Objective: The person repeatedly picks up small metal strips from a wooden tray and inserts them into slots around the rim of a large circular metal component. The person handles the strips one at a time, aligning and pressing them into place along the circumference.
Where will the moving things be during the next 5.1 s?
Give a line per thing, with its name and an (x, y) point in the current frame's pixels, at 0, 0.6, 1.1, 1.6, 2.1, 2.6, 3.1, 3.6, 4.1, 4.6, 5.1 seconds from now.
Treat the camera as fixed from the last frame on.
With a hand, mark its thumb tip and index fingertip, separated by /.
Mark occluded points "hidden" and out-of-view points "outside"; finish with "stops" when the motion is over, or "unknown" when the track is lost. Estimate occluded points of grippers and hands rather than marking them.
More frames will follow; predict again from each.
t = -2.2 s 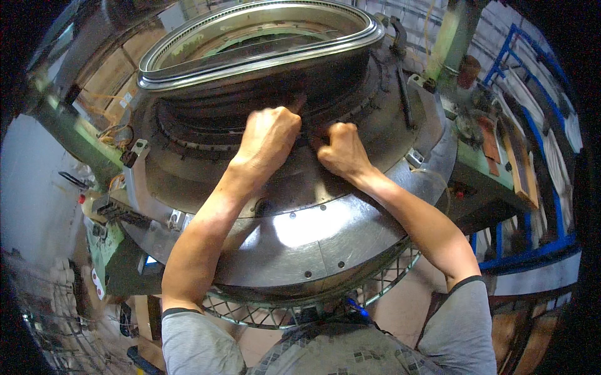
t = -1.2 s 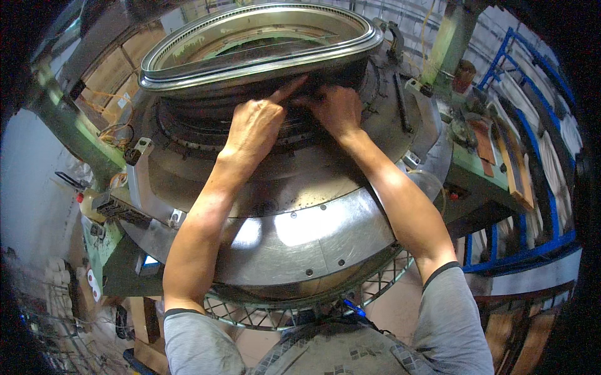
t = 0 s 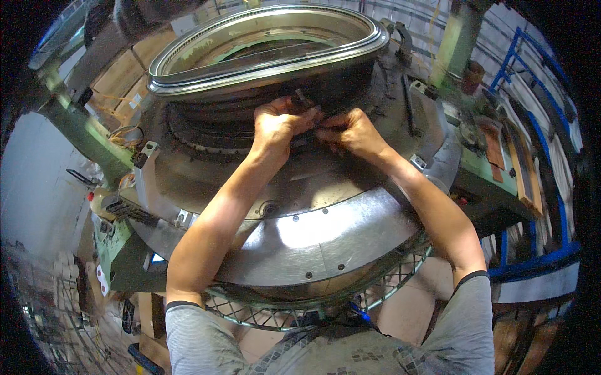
thin bunch of dark metal strips: (306, 101) (321, 98) stops
left hand: (314, 112)/(309, 104) (310, 133)/(319, 114) (312, 136)/(318, 118) (310, 136)/(317, 121) (311, 136)/(317, 121) (310, 137)/(316, 121) (308, 136)/(314, 123) (307, 137)/(313, 122) stops
right hand: (317, 135)/(318, 136) (331, 128)/(331, 130) stops

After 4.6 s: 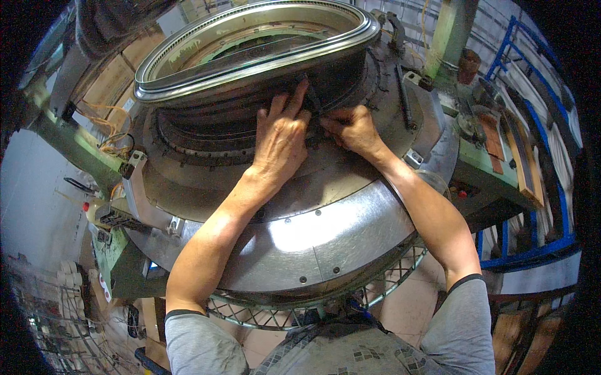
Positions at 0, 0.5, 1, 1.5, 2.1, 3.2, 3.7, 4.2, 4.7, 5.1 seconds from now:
left hand: (295, 135)/(302, 118) (292, 135)/(301, 118) (292, 135)/(300, 118) (293, 131)/(295, 122) (284, 128)/(285, 130) (270, 125)/(280, 106) (280, 120)/(303, 99) (268, 116)/(297, 82) (280, 128)/(298, 104) (268, 121)/(293, 98)
right hand: (323, 123)/(323, 123) (322, 123)/(324, 124) (320, 119)/(325, 126) (322, 121)/(325, 122) (315, 122)/(320, 122) (306, 86)/(300, 86) (323, 130)/(316, 131) outside (508, 349)/(467, 364) (379, 209)/(366, 212)

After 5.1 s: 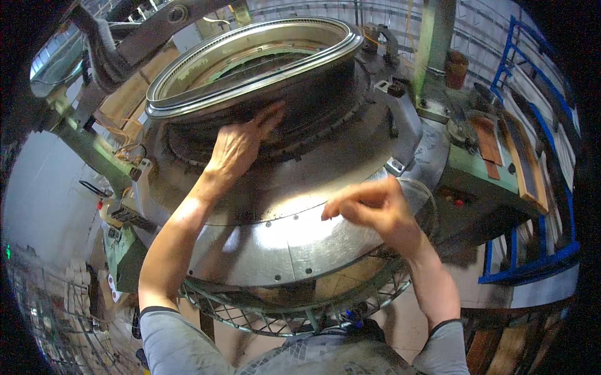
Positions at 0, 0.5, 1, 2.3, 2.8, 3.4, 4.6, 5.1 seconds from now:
left hand: (259, 136)/(280, 114) (251, 160)/(265, 130) (258, 167)/(259, 140) (259, 167)/(259, 144) (262, 167)/(262, 145) (262, 168)/(262, 146) (265, 170)/(265, 152) (265, 153)/(264, 142)
right hand: (341, 211)/(333, 215) (289, 108)/(282, 108) (286, 96)/(282, 100) (292, 110)/(288, 108) (292, 111)/(296, 113) (289, 109)/(292, 110) (287, 118)/(289, 112) (277, 176)/(276, 171)

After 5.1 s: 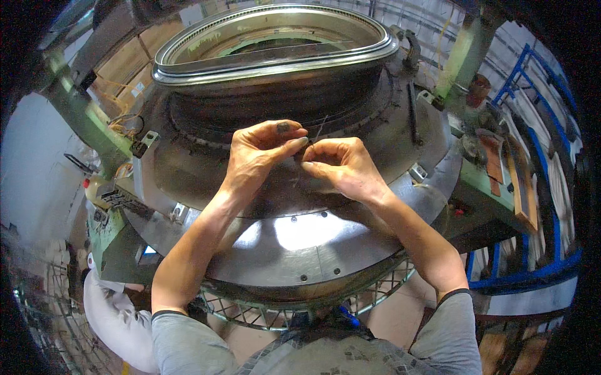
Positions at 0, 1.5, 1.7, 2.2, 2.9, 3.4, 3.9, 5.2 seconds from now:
left hand: (300, 141)/(298, 129) (296, 144)/(293, 132) (299, 156)/(298, 139) (297, 158)/(297, 143) (296, 156)/(297, 143) (299, 157)/(297, 145) (299, 157)/(299, 145) (292, 162)/(293, 146)
right hand: (307, 168)/(305, 162) (326, 147)/(327, 144) (338, 141)/(339, 139) (338, 142)/(343, 146) (336, 138)/(339, 140) (332, 135)/(338, 138) (313, 104)/(320, 102) (325, 84)/(315, 84)

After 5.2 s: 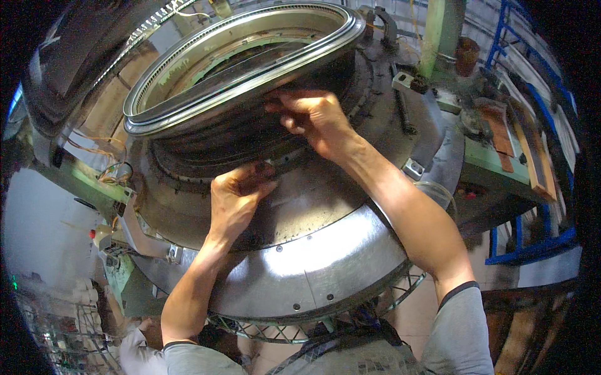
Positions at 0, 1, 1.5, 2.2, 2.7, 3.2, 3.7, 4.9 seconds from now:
left hand: (272, 185)/(269, 168) (268, 181)/(263, 161) (198, 186)/(190, 164) (467, 222)/(459, 211) (477, 203)/(464, 194) (478, 199)/(474, 202) (478, 207)/(469, 206) (469, 211)/(463, 210)
right hand: (284, 95)/(275, 97) (302, 97)/(298, 96) (339, 223)/(347, 215) (554, 169)/(550, 168) (550, 149)/(547, 149) (529, 141)/(525, 137) (537, 167)/(534, 166) (527, 141)/(525, 138)

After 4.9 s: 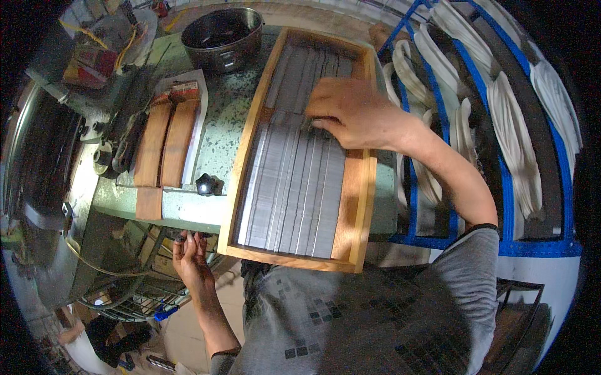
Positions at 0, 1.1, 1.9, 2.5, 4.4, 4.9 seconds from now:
thick stack of grey metal strips: hidden (270, 112) (278, 101) (306, 92) (424, 140) (155, 316)
left hand: (188, 237)/(185, 232) (194, 247)/(188, 240) (197, 245)/(192, 238) (200, 226)/(191, 221) (230, 259)/(209, 241) (172, 335)/(170, 321)
right hand: (320, 120)/(316, 113) (294, 109)/(278, 112) (291, 113)/(291, 97) (311, 104)/(309, 94) (424, 135)/(419, 120) (142, 322)/(143, 315)

